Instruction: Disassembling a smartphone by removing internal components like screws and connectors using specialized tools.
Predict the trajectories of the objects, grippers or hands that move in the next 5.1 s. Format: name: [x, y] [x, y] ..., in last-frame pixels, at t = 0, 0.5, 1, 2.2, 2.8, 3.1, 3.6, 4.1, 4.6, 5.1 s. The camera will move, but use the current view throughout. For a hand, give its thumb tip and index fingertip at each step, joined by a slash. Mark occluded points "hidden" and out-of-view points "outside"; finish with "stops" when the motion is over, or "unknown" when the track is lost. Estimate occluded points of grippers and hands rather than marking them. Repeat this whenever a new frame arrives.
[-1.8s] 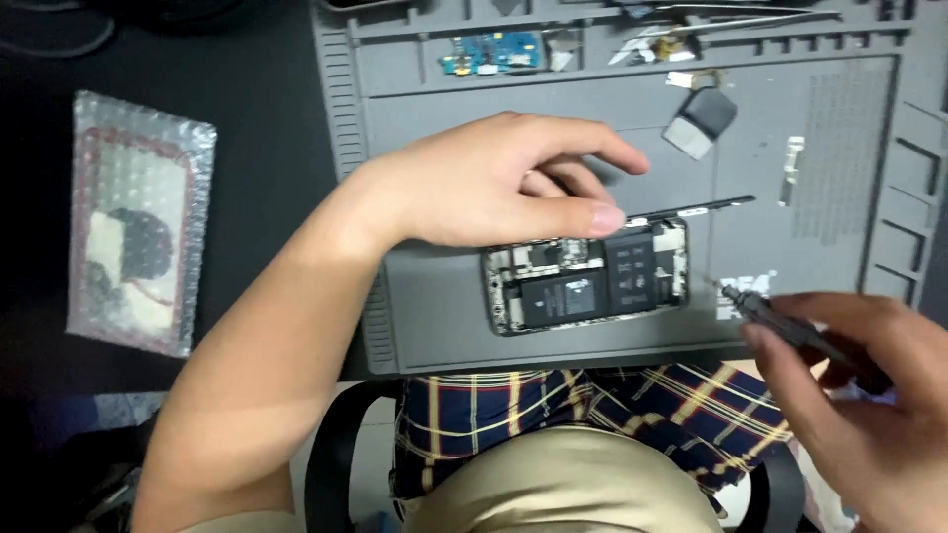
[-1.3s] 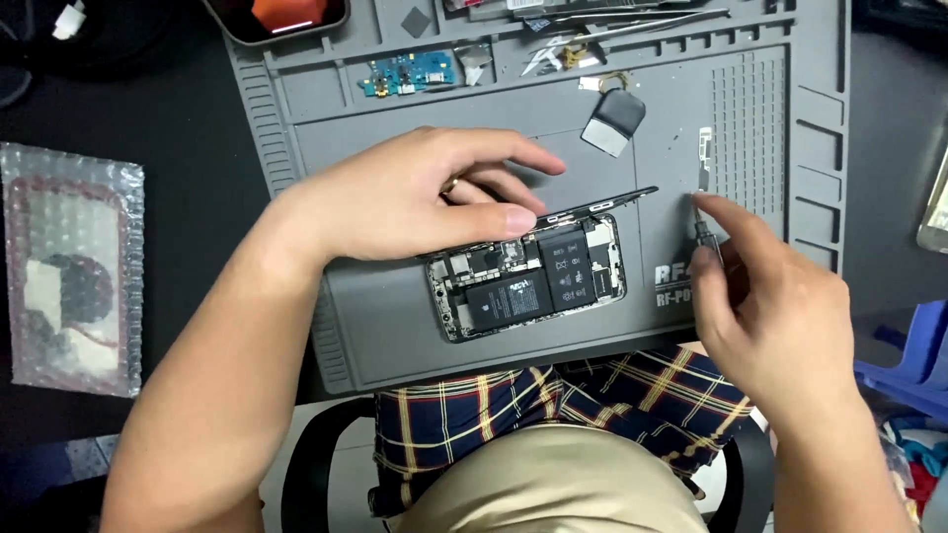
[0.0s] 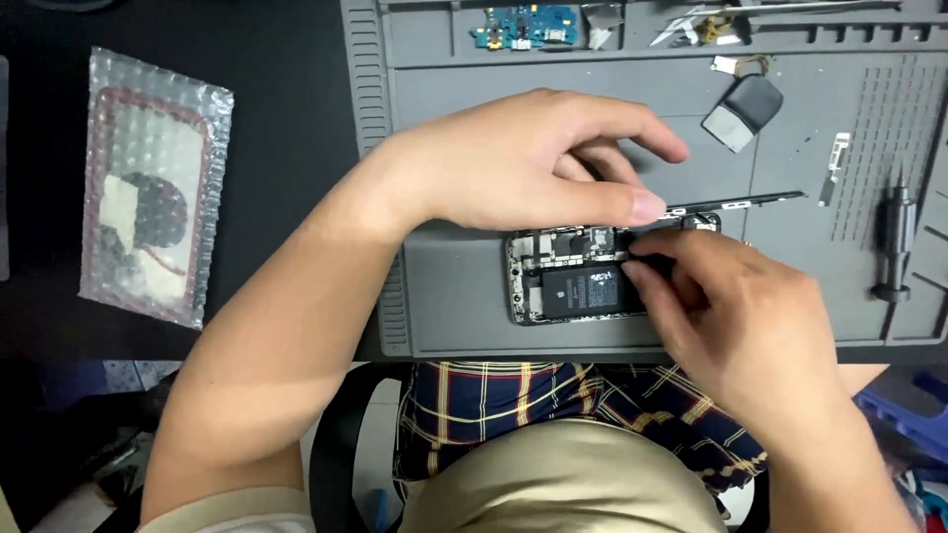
small metal connector bracket: hidden [622, 253] [626, 254] [804, 220] stops
right hand: [643, 270]/[645, 253] [639, 272]/[648, 256] [645, 271]/[660, 268] [773, 263]/[784, 242] [632, 253]/[652, 266] [641, 248]/[637, 263] [633, 262]/[642, 268] [633, 267]/[642, 267] [638, 271]/[652, 272] [600, 266]/[612, 277]

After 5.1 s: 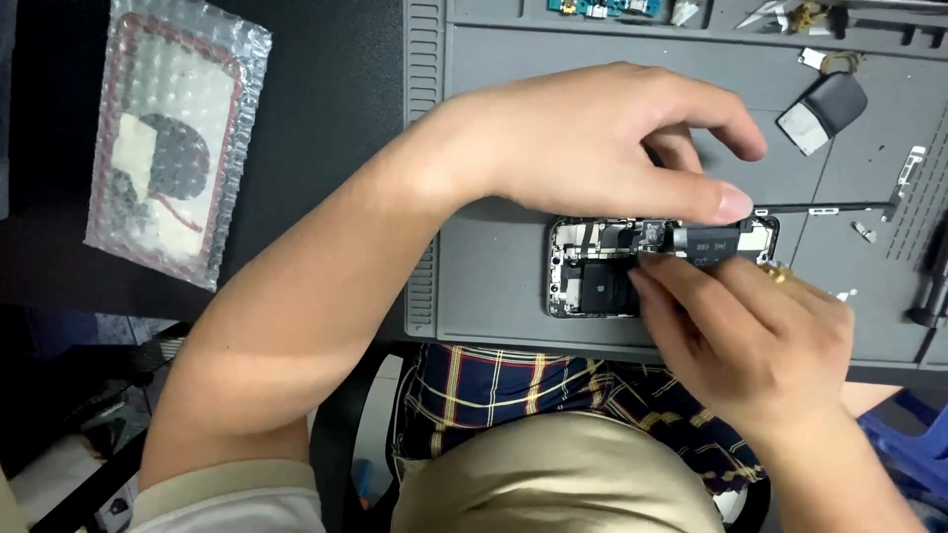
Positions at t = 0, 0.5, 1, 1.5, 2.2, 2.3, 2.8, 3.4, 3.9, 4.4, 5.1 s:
left hand: [739, 211]/[755, 171] [736, 210]/[753, 171] [738, 211]/[754, 168] [738, 209]/[756, 170] [737, 214]/[754, 174] [738, 215]/[754, 175] [735, 215]/[751, 175] [730, 214]/[747, 173] [750, 217]/[780, 168] [749, 220]/[768, 165] [749, 220]/[767, 171]
right hand: [647, 261]/[660, 274] [675, 263]/[631, 258] [675, 275]/[636, 259] [634, 309]/[634, 312] [603, 276]/[604, 267] [604, 275]/[604, 265] [610, 271]/[613, 264] [613, 295]/[614, 278] unknown

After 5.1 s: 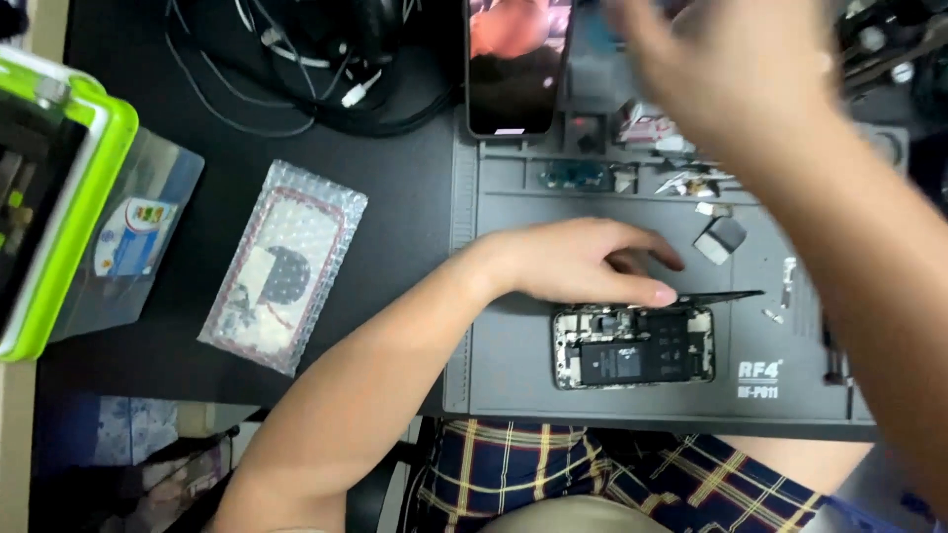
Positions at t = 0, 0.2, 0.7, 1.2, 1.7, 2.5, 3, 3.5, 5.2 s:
blue liquid bottle with nozzle: [600, 25] [777, 238] [634, 409] [632, 409] [630, 418] [622, 421] [624, 423] [621, 421] hidden
left hand: [671, 298]/[684, 273] [668, 294]/[684, 269] [661, 290]/[675, 271] [658, 294]/[669, 278] [656, 295]/[661, 284] [660, 299]/[665, 283] [658, 299]/[664, 285] [659, 298]/[667, 286] [668, 285]/[683, 262]
right hand: outside/[674, 49] [795, 254]/[777, 261] [620, 420]/[627, 379] [616, 413]/[628, 374] [617, 420]/[634, 393] [615, 424]/[633, 389] stops

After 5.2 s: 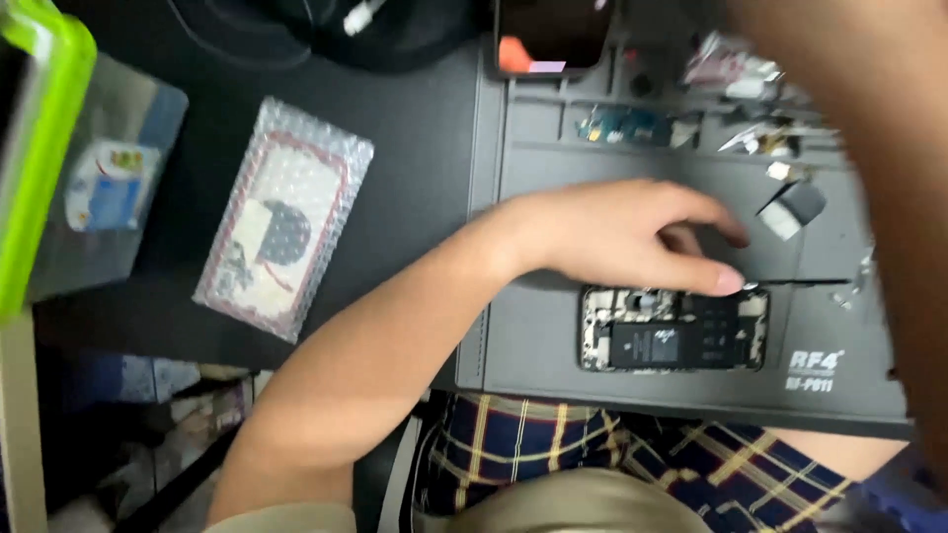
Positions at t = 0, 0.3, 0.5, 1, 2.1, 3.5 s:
smartphone display panel: [770, 283] [755, 283] [750, 292] [745, 296] hidden hidden
left hand: [735, 283]/[746, 247] [727, 287]/[739, 258] [725, 290]/[730, 271] [722, 296]/[722, 280] [719, 285]/[673, 267] [712, 312]/[727, 316]

